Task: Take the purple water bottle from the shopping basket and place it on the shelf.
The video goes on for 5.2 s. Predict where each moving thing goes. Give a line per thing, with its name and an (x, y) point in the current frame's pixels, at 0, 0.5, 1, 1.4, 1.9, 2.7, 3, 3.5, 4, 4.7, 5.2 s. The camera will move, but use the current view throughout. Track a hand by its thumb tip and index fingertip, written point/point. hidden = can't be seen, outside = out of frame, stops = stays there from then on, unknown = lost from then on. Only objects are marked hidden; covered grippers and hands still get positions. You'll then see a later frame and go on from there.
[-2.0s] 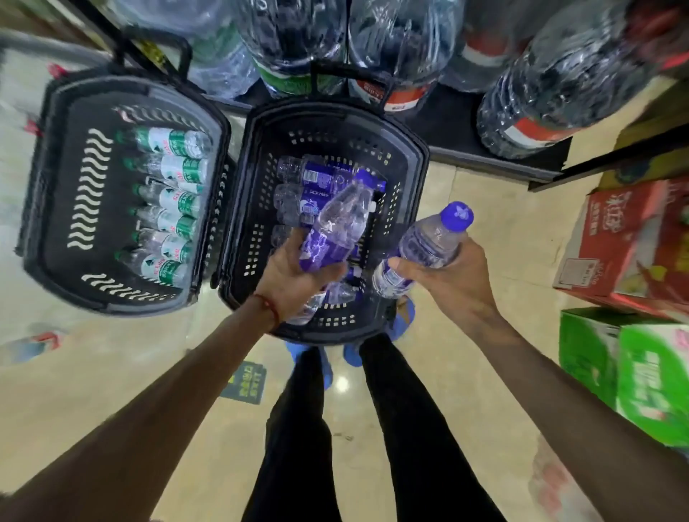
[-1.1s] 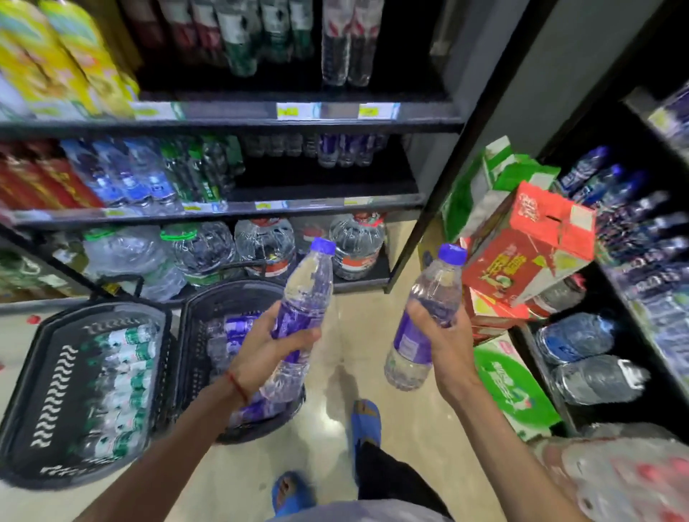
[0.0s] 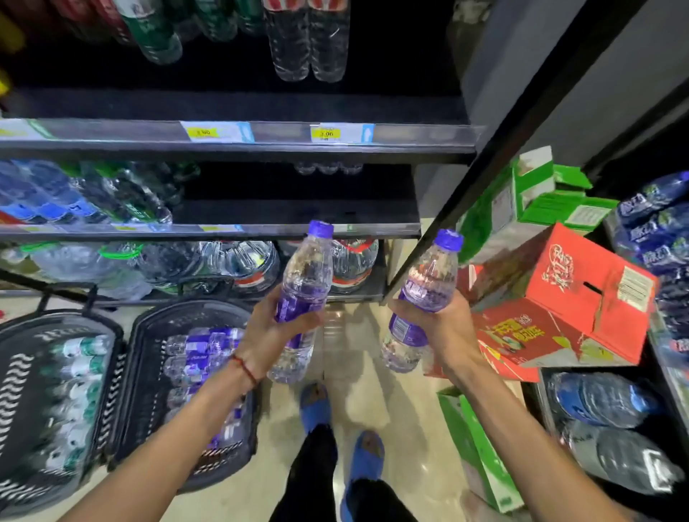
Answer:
purple-label water bottle: (421, 302) (370, 274) (373, 270) (391, 208) (382, 161) (384, 133) (381, 138) (379, 151) stops
purple-label water bottle: (300, 302) (310, 275) (314, 266) (319, 226) (309, 208) (310, 209) (312, 206) (311, 204) (302, 200) (302, 159) (294, 137)
left hand: (327, 318)/(314, 294) (326, 292)/(316, 274) (333, 292)/(324, 272) (342, 264)/(332, 240) (326, 242)/(320, 223) (326, 238)/(322, 220) (329, 235)/(325, 215) (333, 234)/(322, 210) (329, 233)/(314, 211) (329, 187)/(309, 171) (318, 161)/(296, 146)
right hand: (388, 309)/(407, 290) (350, 285)/(359, 266) (353, 279)/(363, 259) (366, 221)/(387, 202) (359, 168)/(378, 150) (361, 150)/(380, 131) (369, 159)/(377, 143) (362, 170)/(376, 161) (357, 265)/(357, 246) (357, 252)/(354, 234) (353, 246)/(354, 218)

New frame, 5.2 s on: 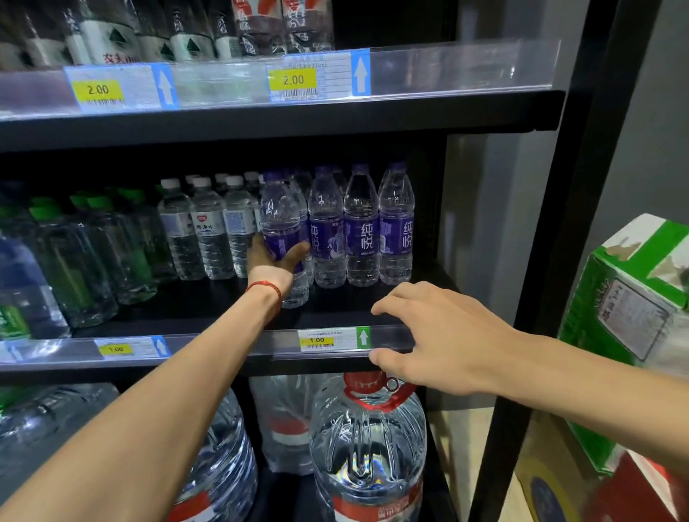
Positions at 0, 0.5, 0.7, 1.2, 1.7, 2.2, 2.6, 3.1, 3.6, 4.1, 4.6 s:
left hand: (309, 245)/(281, 234) (318, 245)/(278, 240) (286, 265)/(257, 260) outside/(105, 453) outside outside outside outside outside outside outside
right hand: (366, 347)/(366, 300) (360, 344)/(370, 297) (342, 346)/(357, 300) (190, 518)/(229, 432) outside outside outside outside outside outside outside

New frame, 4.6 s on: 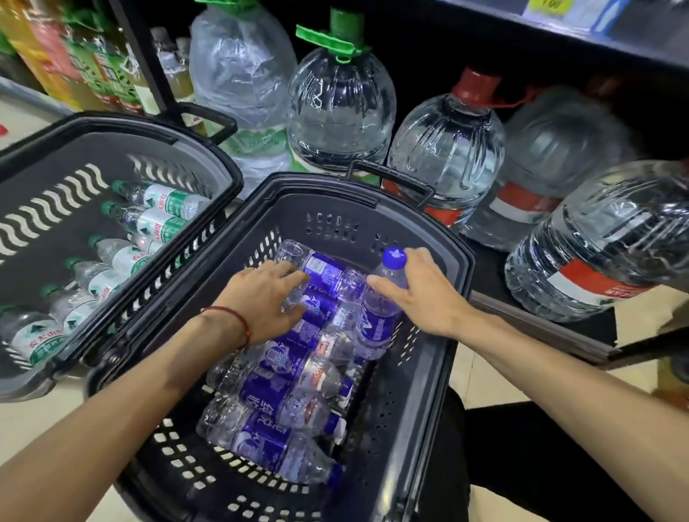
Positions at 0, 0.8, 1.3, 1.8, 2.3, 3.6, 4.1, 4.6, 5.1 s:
purple-label water bottle: (380, 306) (416, 258) (464, 248) (645, 256) outside outside outside outside outside
purple-label water bottle: (324, 272) (335, 279) (368, 232) (538, 173) outside outside outside outside outside
left hand: (308, 304)/(310, 276) (337, 295)/(342, 256) (389, 243)/(369, 219) (575, 176)/(547, 153) outside outside outside outside outside
right hand: (364, 275)/(395, 284) (439, 181)/(424, 212) (452, 209)/(488, 205) (661, 226)/outside outside outside outside outside outside

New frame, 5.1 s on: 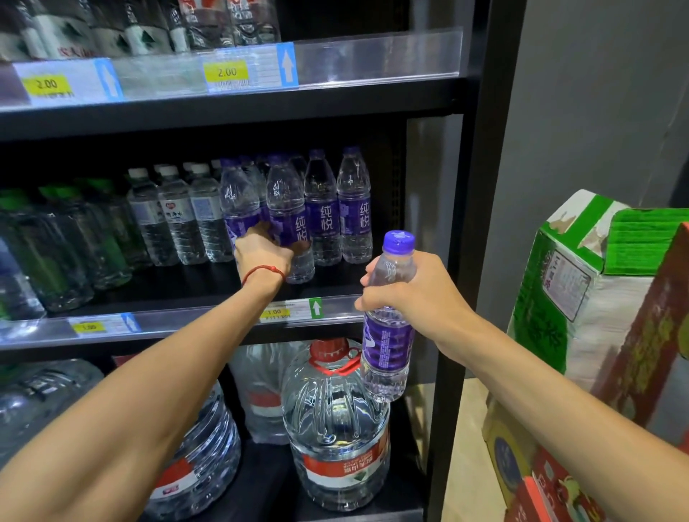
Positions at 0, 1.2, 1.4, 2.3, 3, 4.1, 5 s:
purple-label water bottle: (389, 317) (370, 314) (349, 289) (321, 218) (316, 218) (305, 226) hidden
left hand: (307, 235)/(282, 237) (281, 280)/(266, 257) (273, 313)/(259, 284) (272, 299)/(274, 264) (267, 294)/(270, 264) (210, 385)/(206, 346) outside
right hand: (359, 301)/(371, 283) (333, 304)/(344, 280) (314, 281)/(329, 257) (298, 204)/(314, 191) (299, 231)/(332, 197) (246, 376)/(272, 333) outside

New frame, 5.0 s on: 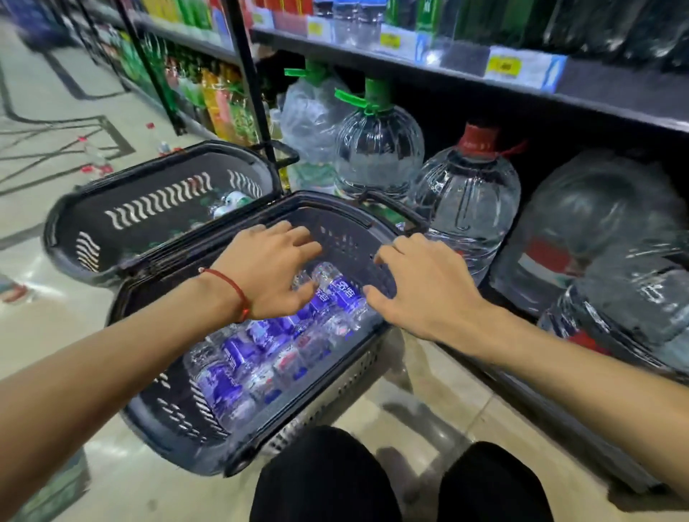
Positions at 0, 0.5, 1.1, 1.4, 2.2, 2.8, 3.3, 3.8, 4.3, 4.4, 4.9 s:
purple-label water bottle: (342, 294) (342, 294) (345, 298) (344, 294) (345, 269) (386, 238) (399, 247) (440, 258) (539, 243) (578, 251) outside
purple-label water bottle: (320, 307) (320, 307) (320, 307) (320, 307) (320, 307) (335, 306) (327, 296) (317, 256) (406, 207) (428, 197) (592, 173)
left hand: (320, 282)/(311, 255) (282, 305)/(279, 285) (283, 311)/(282, 297) (282, 312)/(284, 292) (300, 306)/(304, 288) (326, 315)/(338, 282) (320, 308)/(325, 273) (331, 280)/(307, 268) (428, 242)/(398, 217) (447, 236)/(425, 214) (591, 224)/(585, 195)
right hand: (363, 288)/(384, 267) (332, 287)/(345, 276) (338, 316)/(358, 304) (336, 304)/(355, 291) (344, 284)/(362, 250) (388, 249)/(405, 219) (407, 261)/(419, 228) (457, 275)/(467, 234) (548, 252)/(601, 191) (571, 245)/(631, 183) outside

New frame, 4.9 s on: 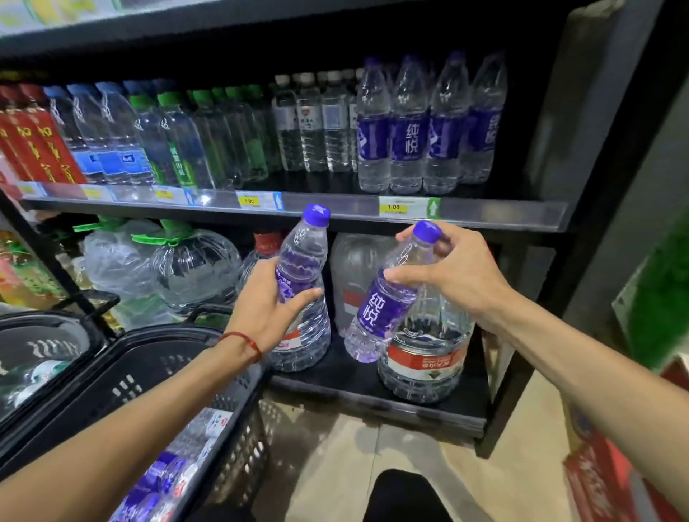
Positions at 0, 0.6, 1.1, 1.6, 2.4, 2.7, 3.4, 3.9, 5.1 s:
purple-label water bottle: (391, 294) (540, 244) (630, 238) (653, 206) (628, 228) (629, 230) (632, 244) (585, 224) (383, 132)
purple-label water bottle: (298, 266) (396, 172) (504, 104) (510, 109) (504, 111) (495, 111) (493, 112) (489, 124) (489, 124)
left hand: (319, 291)/(304, 277) (424, 203)/(401, 177) (531, 144)/(503, 120) (532, 146)/(499, 128) (520, 143)/(475, 117) (511, 134)/(469, 131) (501, 131)/(468, 135) (474, 152)/(464, 142) (343, 214)/(334, 208)
right hand: (387, 277)/(401, 243) (523, 195)/(549, 169) (624, 146)/(639, 143) (649, 111)/(670, 109) (616, 145)/(633, 142) (617, 149)/(633, 147) (619, 173)/(635, 170) (576, 150)/(589, 145) (372, 70)/(384, 75)

